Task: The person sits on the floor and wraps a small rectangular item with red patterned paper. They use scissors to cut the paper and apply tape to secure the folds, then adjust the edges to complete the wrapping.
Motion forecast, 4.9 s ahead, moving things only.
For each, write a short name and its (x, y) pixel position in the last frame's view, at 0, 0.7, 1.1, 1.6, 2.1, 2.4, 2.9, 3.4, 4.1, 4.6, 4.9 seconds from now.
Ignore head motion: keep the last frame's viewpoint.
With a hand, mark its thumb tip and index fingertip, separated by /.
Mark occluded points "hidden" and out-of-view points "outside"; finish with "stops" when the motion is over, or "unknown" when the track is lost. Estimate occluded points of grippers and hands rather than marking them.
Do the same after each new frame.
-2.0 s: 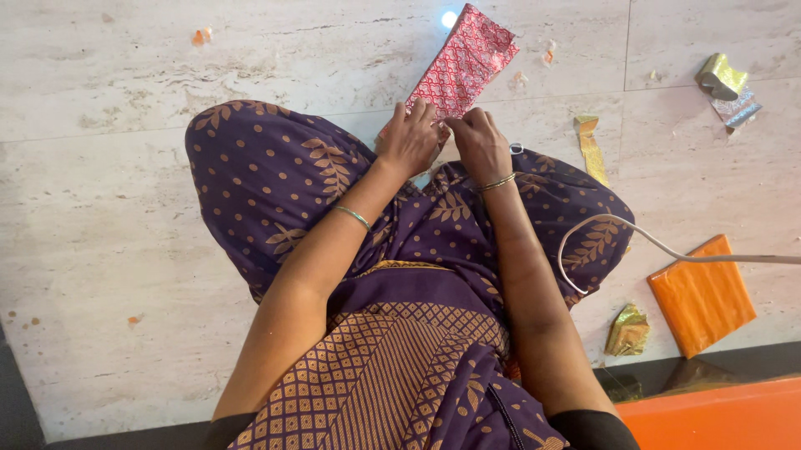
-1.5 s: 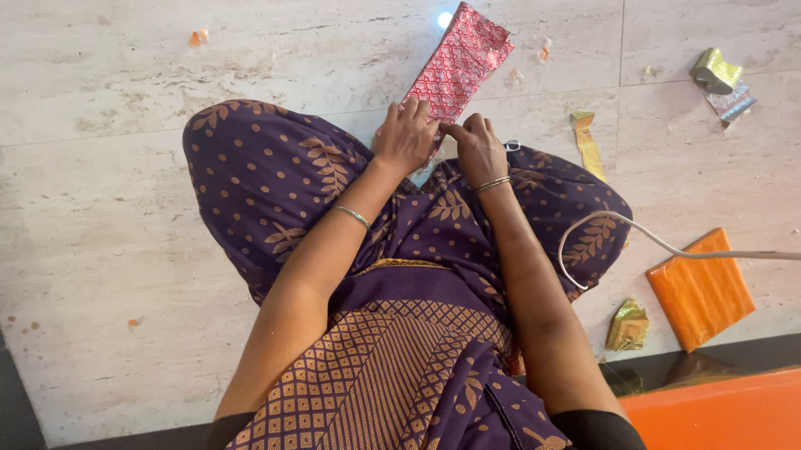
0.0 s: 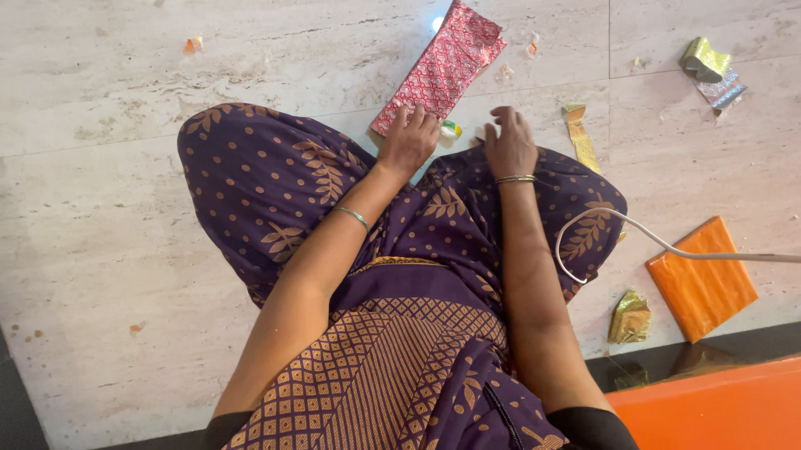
small metal scissors: hidden (484, 149) (489, 132) (466, 136) (454, 135) (455, 135) (447, 138) (443, 140) hidden hidden hidden
small tape roll: (449, 130) (428, 122) hidden hidden hidden hidden hidden hidden hidden hidden hidden
left hand: (431, 132)/(429, 123) (413, 115)/(417, 104) (413, 103)/(416, 96) (408, 95)/(415, 91) (406, 118)/(406, 94) (401, 113)/(409, 94) (400, 119)/(406, 103) (397, 116)/(407, 105) (402, 124)/(409, 104) stops
right hand: (490, 125)/(497, 115) (487, 157)/(496, 138) (486, 140)/(495, 134) (460, 150)/(476, 132) (447, 147)/(462, 128) (448, 148)/(463, 130) (443, 146)/(454, 132) (437, 152)/(451, 136) (422, 158)/(438, 125) (439, 134)/(438, 119) (436, 124)/(431, 116)

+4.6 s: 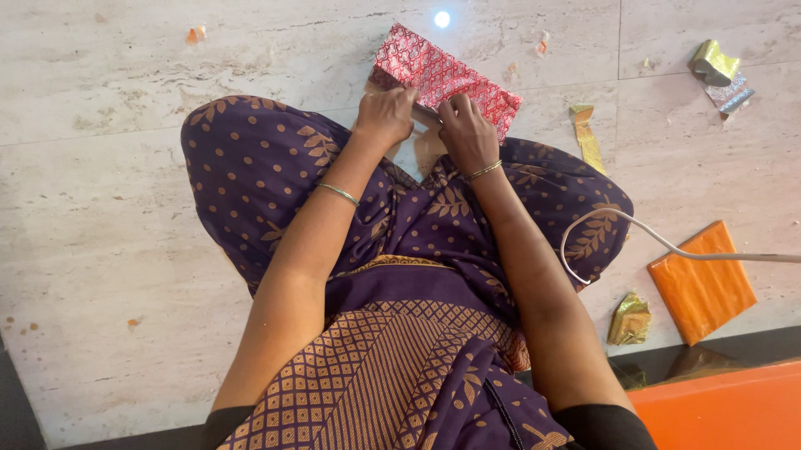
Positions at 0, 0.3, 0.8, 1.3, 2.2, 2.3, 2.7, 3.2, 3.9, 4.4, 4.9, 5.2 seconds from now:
left hand: (404, 112)/(413, 96) (406, 116)/(416, 97) (408, 115)/(416, 92) (409, 119)/(419, 92) (413, 94)/(415, 94) (410, 93)/(415, 89) (405, 87)/(413, 78) (411, 98)/(422, 83) (435, 123)/(453, 87) (444, 134)/(440, 79) (407, 116)/(394, 59) (408, 89)/(418, 54)
right hand: (445, 126)/(446, 111) (442, 116)/(439, 109) (437, 109)/(427, 93) (436, 110)/(427, 95) (449, 148)/(450, 141) (450, 149)/(449, 140) (451, 147)/(450, 139) (450, 151)/(451, 132) (453, 137)/(470, 94) (449, 139)/(461, 100) stops

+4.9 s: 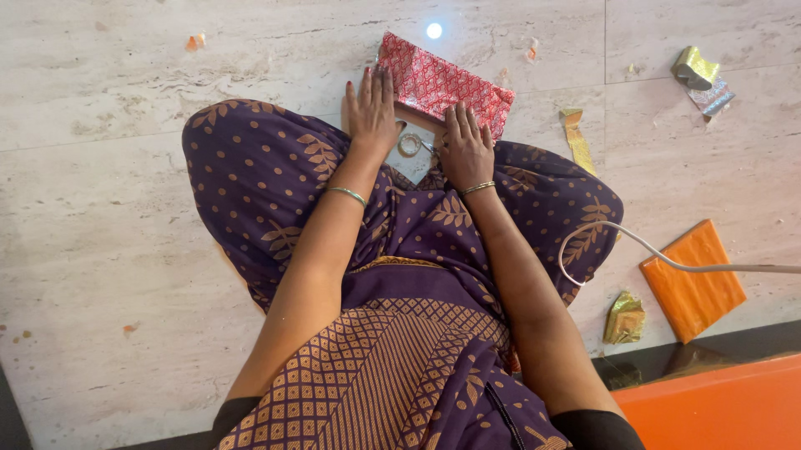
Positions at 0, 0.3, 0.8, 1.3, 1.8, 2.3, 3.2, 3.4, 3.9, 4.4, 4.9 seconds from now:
left hand: (401, 123)/(387, 69) (401, 97)/(411, 64) (403, 138)/(418, 87) (403, 122)/(424, 78) (431, 145)/(430, 93) (470, 264)/(495, 225) (416, 182)/(413, 142) (418, 183)/(409, 159) (410, 168)/(403, 161) (407, 133)/(402, 94) (415, 127)/(422, 110)
right hand: (443, 147)/(453, 107) (442, 147)/(451, 106) (442, 148)/(452, 106) (442, 146)/(455, 100) (423, 153)/(426, 148) (411, 159)/(409, 152) (414, 160)/(417, 151) (416, 160)/(422, 153) (467, 132)/(479, 122) (438, 140)/(444, 126) (432, 144)/(442, 140)

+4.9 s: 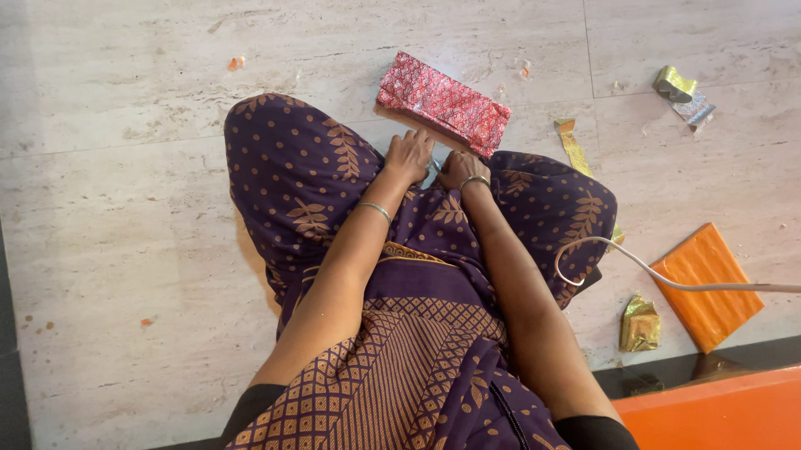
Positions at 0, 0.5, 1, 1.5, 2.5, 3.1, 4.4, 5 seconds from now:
box wrapped in red patterned paper: (443, 104) (443, 104) (443, 104) (443, 104) (435, 105) (441, 100) (435, 195) (434, 195)
small metal scissors: (439, 170) (450, 161) (524, 142) stops
small tape roll: (424, 153) (427, 151) (429, 150) (442, 159) (545, 140) stops
left hand: (421, 159)/(426, 144) (416, 151)/(417, 131) (427, 161)/(428, 139) (443, 164)/(445, 144) (439, 173)/(433, 117) (430, 143)/(413, 99) (446, 244)/(450, 224) (434, 237)/(430, 229)
right hand: (437, 172)/(445, 169) (445, 173)/(453, 165) (529, 151)/(535, 143) (451, 151)/(449, 142) (471, 123)/(495, 98) (475, 118)/(471, 116) (458, 210)/(459, 179) (457, 208)/(459, 179)

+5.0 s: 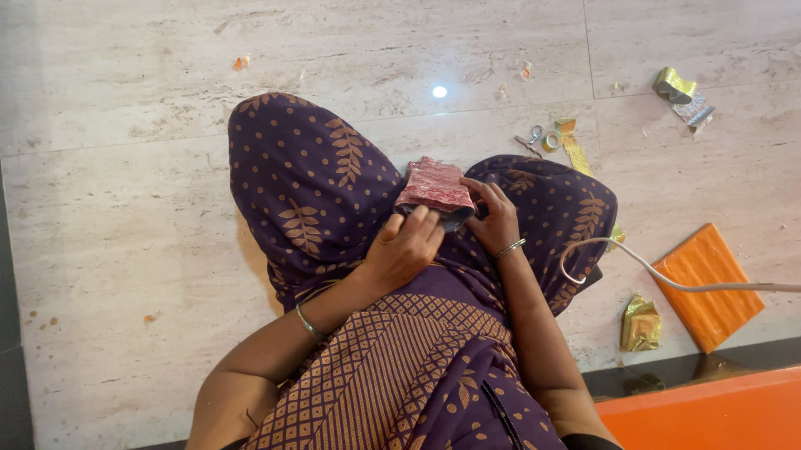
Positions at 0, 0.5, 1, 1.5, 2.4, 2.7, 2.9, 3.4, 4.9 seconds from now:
left hand: (436, 233)/(432, 225) (432, 229)/(441, 205) (433, 214)/(434, 206) (430, 209)/(447, 202) (393, 222)/(419, 204) (398, 237)/(420, 207) (415, 238)/(423, 205) (419, 223)/(425, 202) (430, 214)/(423, 196)
right hand: (459, 205)/(462, 175) (462, 206)/(462, 177) (459, 206)/(462, 174) (471, 206)/(465, 186) (476, 216)/(454, 206) (469, 225)/(454, 206) (473, 219)/(463, 198) (448, 233)/(452, 200) (446, 225)/(452, 199)

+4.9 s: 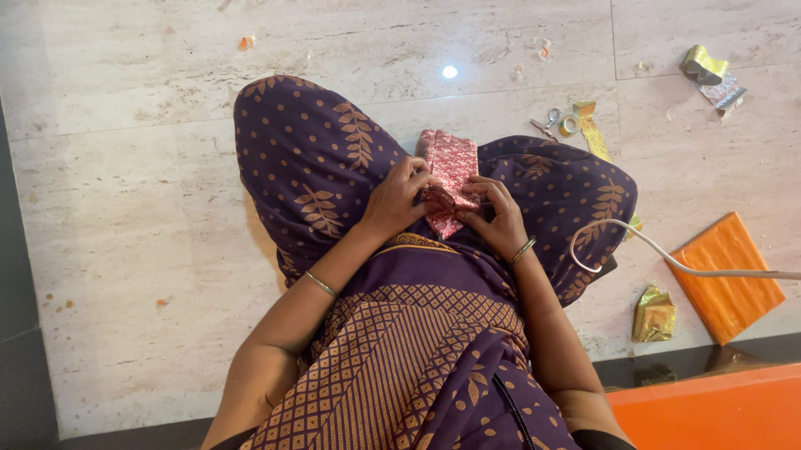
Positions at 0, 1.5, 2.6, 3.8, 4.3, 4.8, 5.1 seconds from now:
left hand: (442, 205)/(436, 185) (401, 211)/(434, 200) (418, 216)/(439, 184) (412, 193)/(431, 174) (426, 189)/(436, 165) (426, 193)/(434, 168) (435, 196)/(437, 169)
right hand: (458, 216)/(466, 189) (461, 212)/(467, 192) (468, 201)/(468, 189) (462, 203)/(465, 179) (462, 202)/(468, 181) (457, 194)/(470, 175) (448, 197)/(468, 171)

